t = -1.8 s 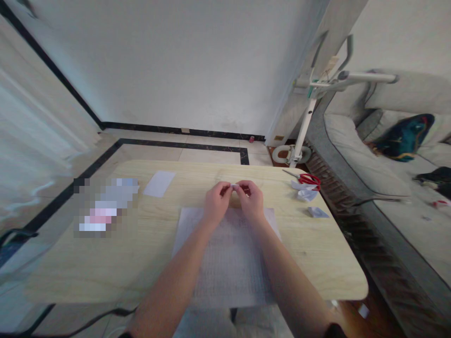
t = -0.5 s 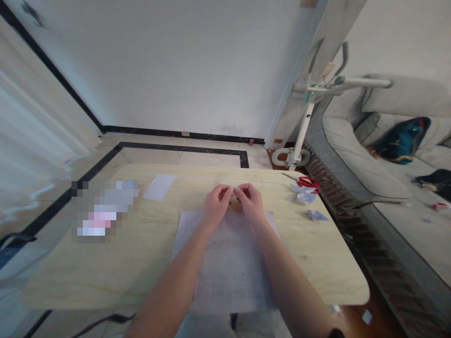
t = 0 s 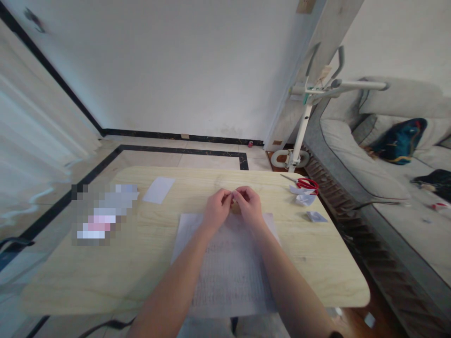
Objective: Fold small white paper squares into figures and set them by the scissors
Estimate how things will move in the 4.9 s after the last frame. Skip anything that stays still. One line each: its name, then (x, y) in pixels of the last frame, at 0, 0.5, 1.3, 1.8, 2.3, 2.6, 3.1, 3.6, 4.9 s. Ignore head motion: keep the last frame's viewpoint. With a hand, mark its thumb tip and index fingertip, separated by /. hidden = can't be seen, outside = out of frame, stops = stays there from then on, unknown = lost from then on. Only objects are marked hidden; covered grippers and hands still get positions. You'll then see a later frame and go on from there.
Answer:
left hand: (232, 195)/(234, 199) (232, 192)/(234, 198) (232, 193)/(230, 205) (231, 193)/(231, 203) (226, 188)/(227, 201) (225, 191)/(227, 199) (231, 194)/(232, 203) stops
right hand: (236, 193)/(236, 195) (238, 190)/(239, 193) (236, 192)/(237, 201) (236, 192)/(236, 201) (233, 194)/(229, 193) (233, 199)/(227, 191) (236, 191)/(235, 197) (237, 191)/(235, 193) (235, 193)/(236, 197)

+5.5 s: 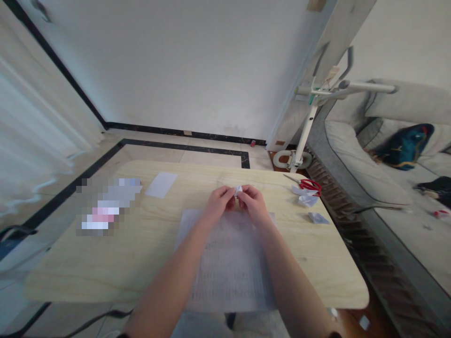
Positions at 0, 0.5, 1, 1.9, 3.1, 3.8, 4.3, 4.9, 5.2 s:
left hand: (236, 189)/(235, 199) (235, 189)/(234, 200) (234, 189)/(234, 197) (234, 189)/(234, 198) (232, 188)/(234, 190) stops

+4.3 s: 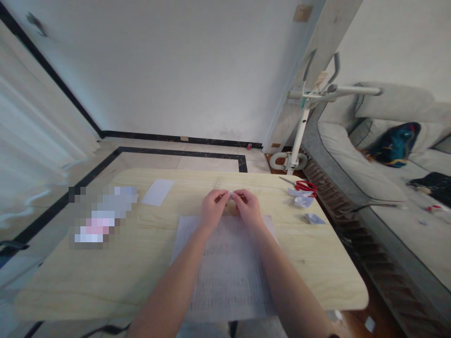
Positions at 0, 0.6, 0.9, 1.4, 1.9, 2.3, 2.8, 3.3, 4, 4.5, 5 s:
left hand: (230, 193)/(231, 194) (230, 192)/(232, 193) (230, 192)/(232, 192) (230, 192)/(233, 193) (229, 191)/(230, 193) (227, 188)/(228, 190) (228, 189)/(228, 189) (223, 188)/(224, 188) (227, 190)/(229, 194) (230, 191)/(230, 198) (231, 193)/(230, 201)
right hand: (234, 195)/(232, 197) (234, 193)/(233, 196) (235, 194)/(232, 196) (235, 193)/(233, 196) (235, 192)/(233, 195) (237, 192)/(235, 194) (235, 193)/(235, 188) (235, 194)/(234, 194) (235, 193)/(236, 194) (233, 194)/(233, 197) (235, 195)/(234, 198)

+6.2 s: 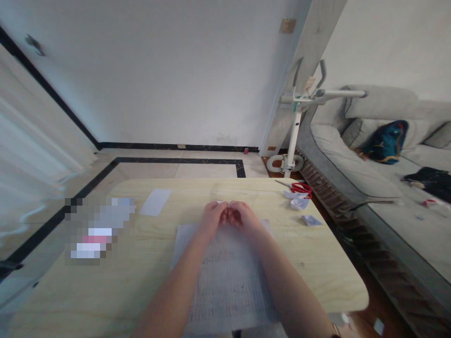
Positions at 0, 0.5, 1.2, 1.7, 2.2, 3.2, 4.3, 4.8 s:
small folded white paper: (222, 202) (229, 206) (229, 211) (229, 208) (229, 208) (227, 208) (227, 207) (227, 198)
left hand: (228, 203)/(225, 215) (227, 206)/(225, 219) (229, 208)/(224, 229) (227, 209)/(219, 221) (227, 206)/(219, 221) (226, 206)/(219, 221) (226, 204)/(220, 216) (221, 198)/(218, 208)
right hand: (229, 204)/(231, 215) (230, 210)/(233, 220) (231, 214)/(229, 228) (228, 209)/(226, 222) (229, 207)/(235, 226) (229, 207)/(230, 223) (230, 205)/(230, 216) (236, 200)/(233, 193)

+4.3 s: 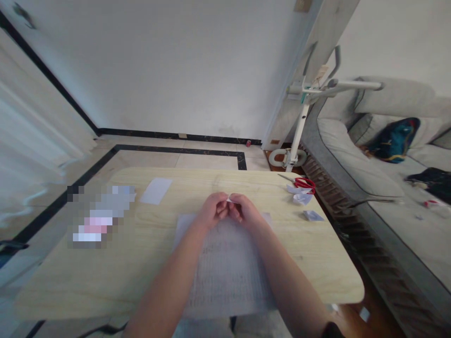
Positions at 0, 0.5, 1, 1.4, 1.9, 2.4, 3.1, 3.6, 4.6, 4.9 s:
small folded white paper: (229, 199) (229, 190) (236, 190) (232, 194) (232, 190) (229, 192) (231, 193) (232, 194) (232, 201) (231, 199)
left hand: (228, 196)/(221, 208) (223, 190)/(220, 199) (229, 190)/(224, 207) (232, 195)/(229, 204) (233, 193)/(231, 195) (230, 190)/(233, 195) (230, 189)/(229, 197) (231, 190)/(229, 201) stops
right hand: (231, 197)/(232, 208) (238, 193)/(235, 185) (238, 190)/(242, 200) (235, 192)/(238, 199) (234, 192)/(236, 194) (231, 193)/(229, 191) (231, 194)/(229, 192) (231, 196)/(232, 198) (235, 197)/(236, 203) (235, 196)/(236, 201)

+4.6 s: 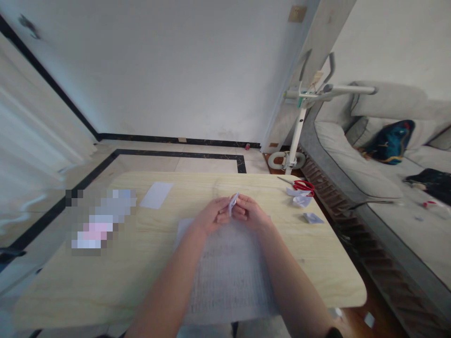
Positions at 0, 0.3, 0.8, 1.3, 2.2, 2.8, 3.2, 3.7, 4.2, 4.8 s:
left hand: (231, 199)/(229, 206) (232, 198)/(230, 207) (236, 198)/(236, 199) (233, 196)/(234, 200) (232, 195)/(233, 205) (232, 195)/(234, 195) (232, 196)/(234, 197) (230, 194)/(231, 198) (232, 197)/(228, 200) (229, 196)/(229, 203)
right hand: (236, 200)/(237, 206) (236, 199)/(237, 204) (236, 195)/(236, 197) (236, 193)/(235, 197) (236, 196)/(236, 202) (236, 194)/(234, 197) (236, 193)/(232, 196) (234, 196)/(234, 199) stops

